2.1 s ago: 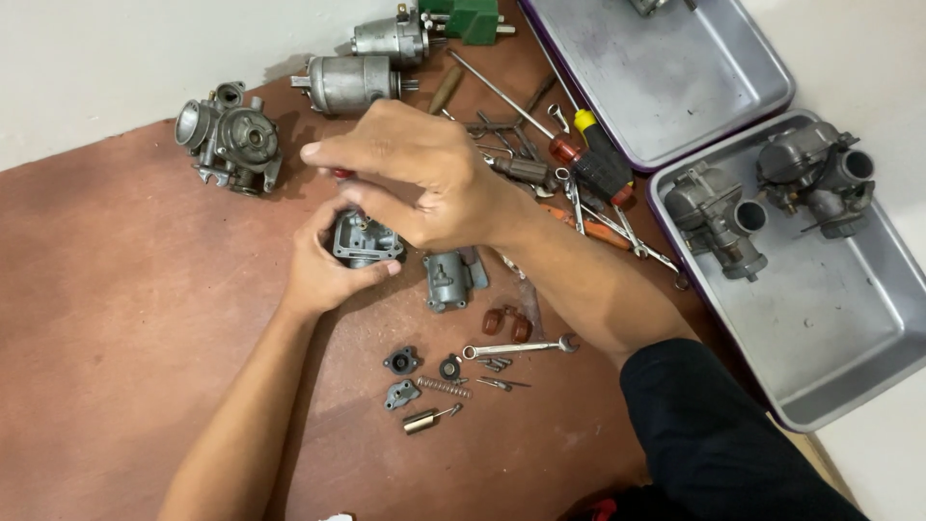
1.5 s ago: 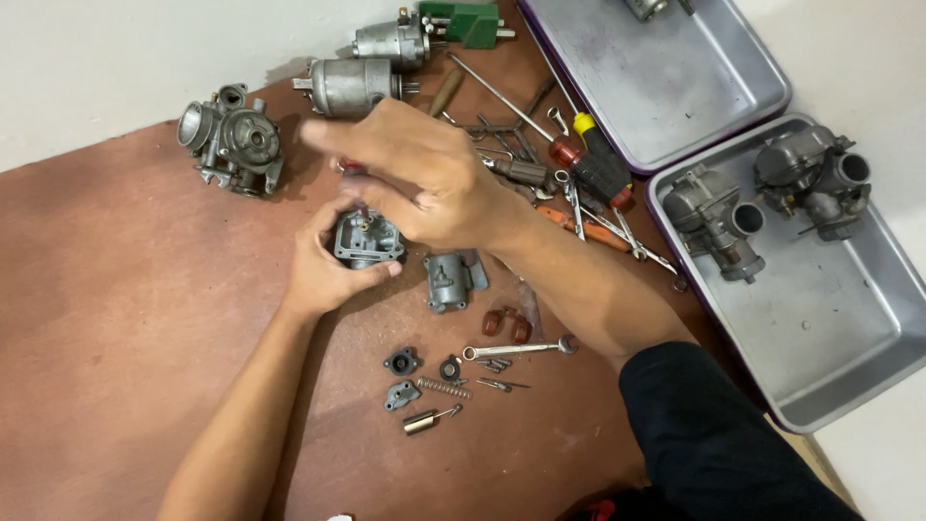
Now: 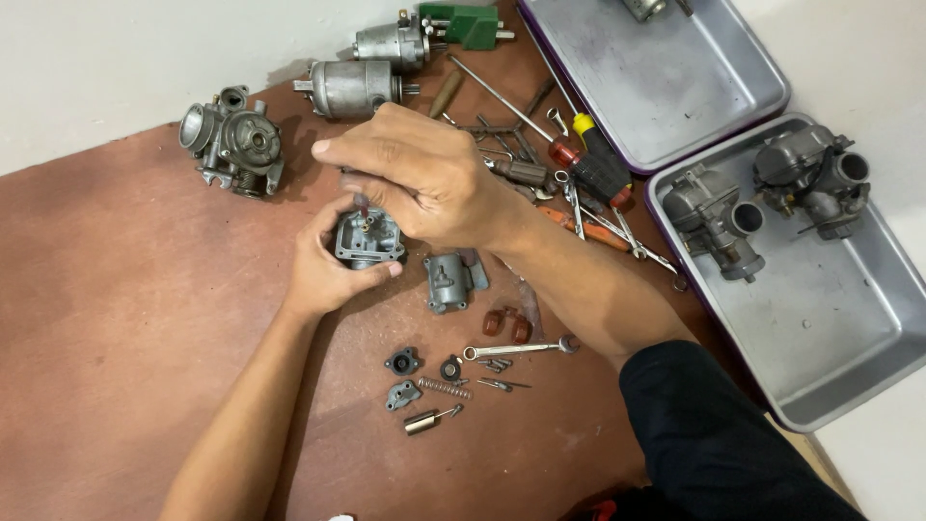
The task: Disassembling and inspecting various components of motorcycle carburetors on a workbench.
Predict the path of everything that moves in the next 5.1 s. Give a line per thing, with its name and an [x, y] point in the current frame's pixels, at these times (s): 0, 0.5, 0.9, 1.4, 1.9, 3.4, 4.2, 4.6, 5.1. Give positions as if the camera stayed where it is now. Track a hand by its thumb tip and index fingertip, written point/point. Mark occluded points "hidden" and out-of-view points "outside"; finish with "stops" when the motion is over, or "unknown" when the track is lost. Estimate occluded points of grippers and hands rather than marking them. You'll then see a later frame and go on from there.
open gray carburetor body: [370, 237] [370, 239] [368, 239] [368, 241] [369, 241] [366, 246] [367, 242] [370, 246] [352, 268]
small screwdriver with red shaft and clear handle: [359, 200] [359, 199] [354, 187] [350, 187] [355, 185] hidden [362, 171] hidden hidden
left hand: [397, 274]/[370, 201] [396, 274]/[369, 198] [394, 272]/[371, 209] [394, 272]/[371, 214] [394, 272]/[372, 210] [392, 278]/[370, 222] [393, 275]/[369, 210] [395, 277]/[370, 221] [379, 273]/[368, 236]
right hand: [342, 181]/[323, 157] [344, 183]/[324, 157] [343, 190]/[324, 171] [333, 195]/[317, 167] [337, 192]/[319, 160] [342, 203]/[316, 175] [354, 180]/[335, 150] [352, 183]/[336, 159] [343, 220]/[335, 190]

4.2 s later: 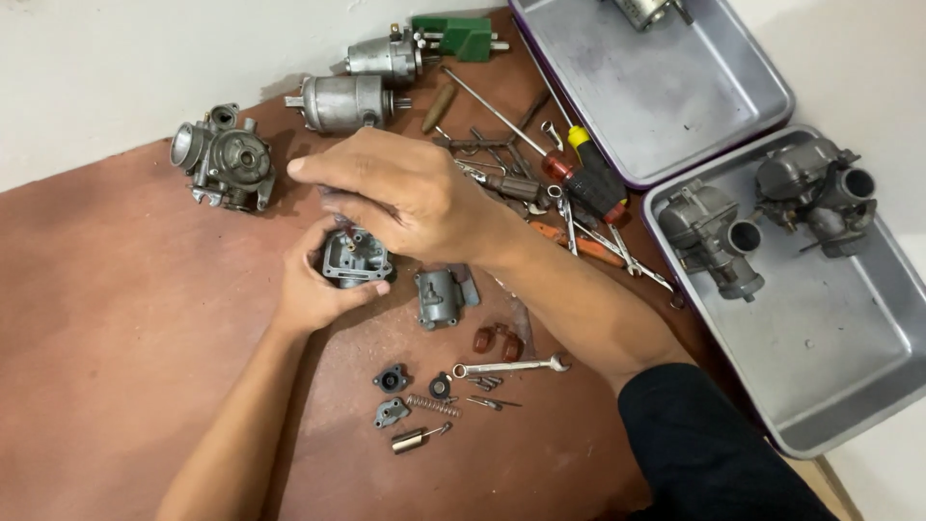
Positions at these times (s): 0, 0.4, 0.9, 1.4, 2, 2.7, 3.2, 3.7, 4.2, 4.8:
open gray carburetor body: [356, 258] [359, 262] [343, 283] [348, 271] [342, 275] [339, 283] [340, 281] [342, 274] stops
left hand: [383, 291]/[358, 226] [385, 292]/[360, 237] [371, 288]/[360, 251] [384, 288]/[365, 252] [375, 292]/[357, 246] [377, 283]/[364, 266] [377, 289]/[357, 249] [377, 290]/[361, 245] stops
right hand: [329, 204]/[300, 180] [327, 208]/[302, 188] [316, 247]/[300, 220] [322, 219]/[297, 195] [317, 226]/[300, 202] [321, 228]/[297, 213] [319, 241]/[302, 214] [329, 232]/[303, 204] [322, 228]/[305, 205] [323, 225]/[305, 207]

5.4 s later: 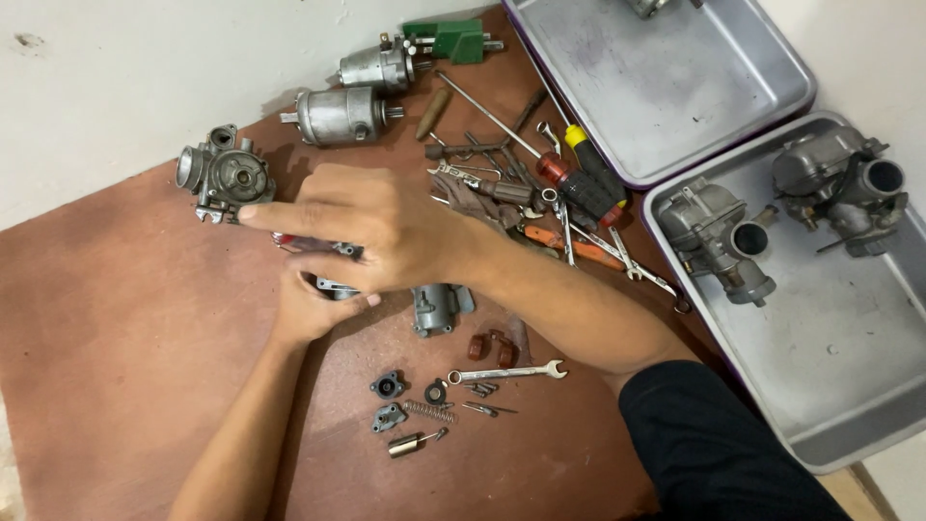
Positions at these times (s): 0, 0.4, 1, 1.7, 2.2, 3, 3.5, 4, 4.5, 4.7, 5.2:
open gray carburetor body: [337, 287] [344, 277] [339, 285] [350, 272] [338, 282] [340, 273] [339, 267] [340, 270] [341, 271] [341, 270] [348, 274]
small screwdriver with red shaft and clear handle: [294, 242] hidden hidden hidden hidden [282, 245] [359, 186] [400, 234] [402, 232] stops
left hand: [371, 297]/[357, 265] [372, 300]/[342, 249] [372, 301]/[348, 252] [376, 300]/[352, 242] [375, 297]/[353, 253] [382, 298]/[353, 255] [366, 300]/[334, 223] [374, 295]/[335, 225] [375, 304]/[333, 223] [379, 302]/[337, 227] [387, 308]/[335, 225]
right hand: [285, 252]/[254, 218] [293, 237]/[260, 225] [289, 246]/[253, 236] [300, 210]/[285, 198] [298, 241]/[249, 233] [285, 247]/[248, 229] [350, 195]/[328, 165] [395, 246]/[390, 225] stops

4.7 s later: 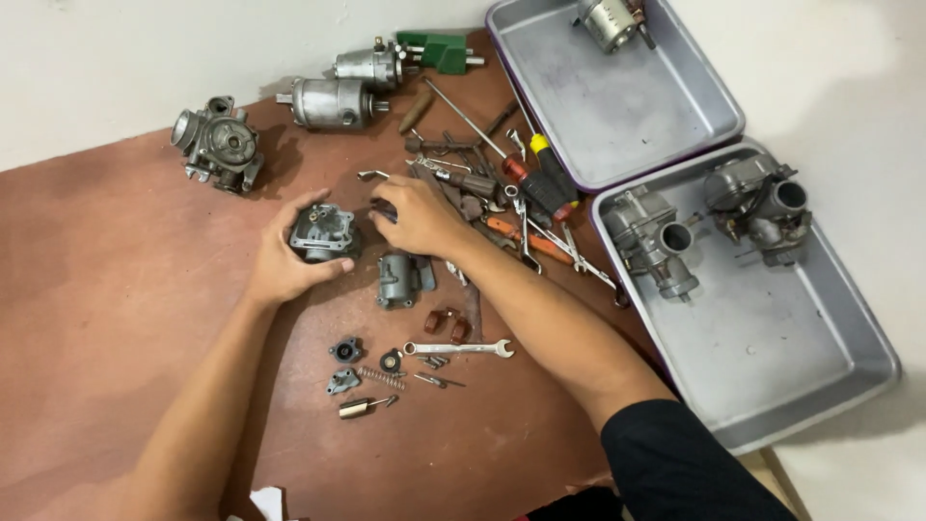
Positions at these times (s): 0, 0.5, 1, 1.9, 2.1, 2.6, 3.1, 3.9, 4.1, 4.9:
open gray carburetor body: [324, 232] [330, 235] [330, 234] [348, 236] [349, 232] [340, 223] stops
small screwdriver with red shaft and clear handle: [385, 210] [390, 213] [391, 216] [384, 232] [386, 230] [389, 208] [393, 182] [401, 198] [383, 208] [370, 218]
left hand: [356, 267]/[327, 192] [363, 273]/[324, 189] [366, 273]/[304, 168] [371, 265]/[339, 186] [368, 257]/[342, 191] [365, 240]/[321, 181] [368, 241]/[321, 181] [362, 239]/[316, 179] stops
right hand: [376, 216]/[372, 201] [380, 219]/[378, 204] [376, 232]/[371, 196] [375, 246]/[356, 207] [377, 241]/[352, 206] [399, 203]/[381, 180] [402, 177]/[403, 157] [416, 204]/[418, 193] [396, 210]/[395, 198] [377, 224]/[381, 208]

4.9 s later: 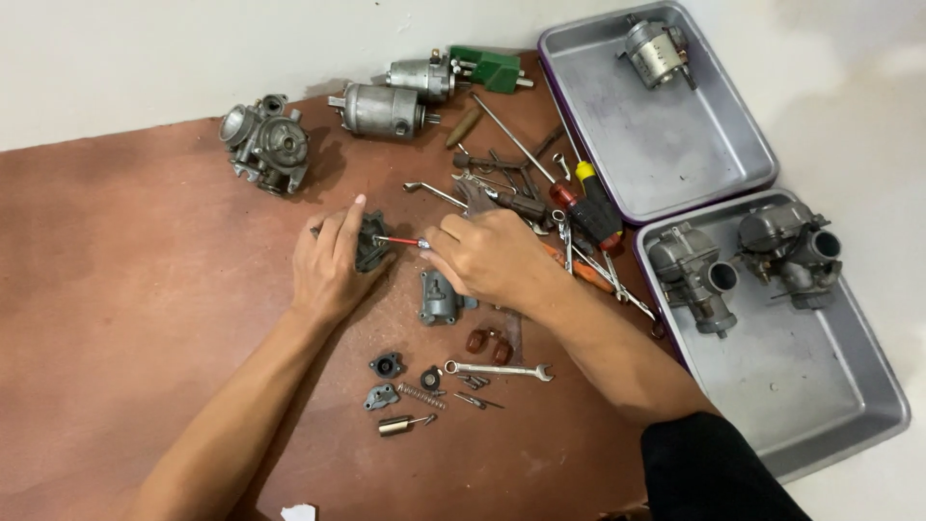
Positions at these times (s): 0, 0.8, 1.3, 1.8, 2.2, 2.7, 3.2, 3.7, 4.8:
open gray carburetor body: [370, 242] [366, 236] [368, 235] [361, 232] [351, 229] [367, 238] stops
small screwdriver with red shaft and clear handle: [422, 243] [423, 243] [421, 239] [440, 229] [431, 222] [447, 214] [427, 219] [392, 220] [383, 229]
left hand: [389, 253]/[363, 197] [389, 243]/[367, 196] [387, 243]/[365, 194] [386, 244]/[343, 182] [387, 252]/[318, 164] [397, 268]/[355, 173] [404, 274]/[361, 174] stops
right hand: [429, 250]/[433, 235] [435, 247]/[431, 228] [430, 248]/[434, 235] [444, 242]/[447, 224] [429, 241]/[420, 211] [439, 222]/[434, 207] [427, 221]/[421, 218] [400, 218]/[392, 210] [389, 229]/[400, 217]

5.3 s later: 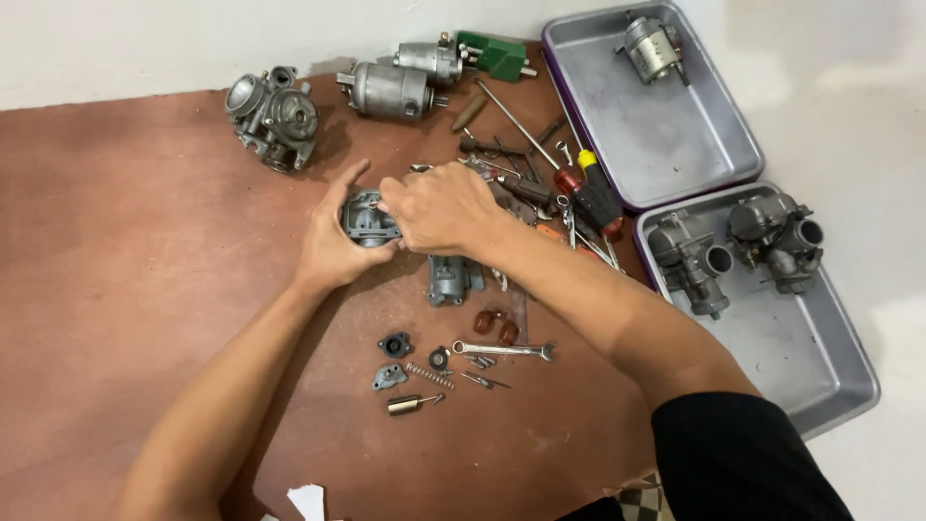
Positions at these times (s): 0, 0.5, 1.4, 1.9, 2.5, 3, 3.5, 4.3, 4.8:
small screwdriver with red shaft and clear handle: [383, 205] [383, 204] [382, 205] [416, 195] [449, 185] [460, 217] [471, 222] stops
left hand: [402, 248]/[370, 157] [401, 245]/[376, 166] [399, 244]/[377, 180] [400, 245]/[361, 157] [406, 254]/[357, 148] [406, 251]/[356, 148] [404, 255]/[355, 149] [415, 232]/[344, 152] [408, 231]/[347, 154]
right hand: [389, 201]/[405, 197] [393, 207]/[402, 198] [398, 213]/[405, 201] [397, 187]/[402, 191] [467, 199]/[454, 179] [450, 222]/[446, 195] [467, 234]/[463, 207] [450, 297]/[443, 271] [455, 287]/[442, 277]

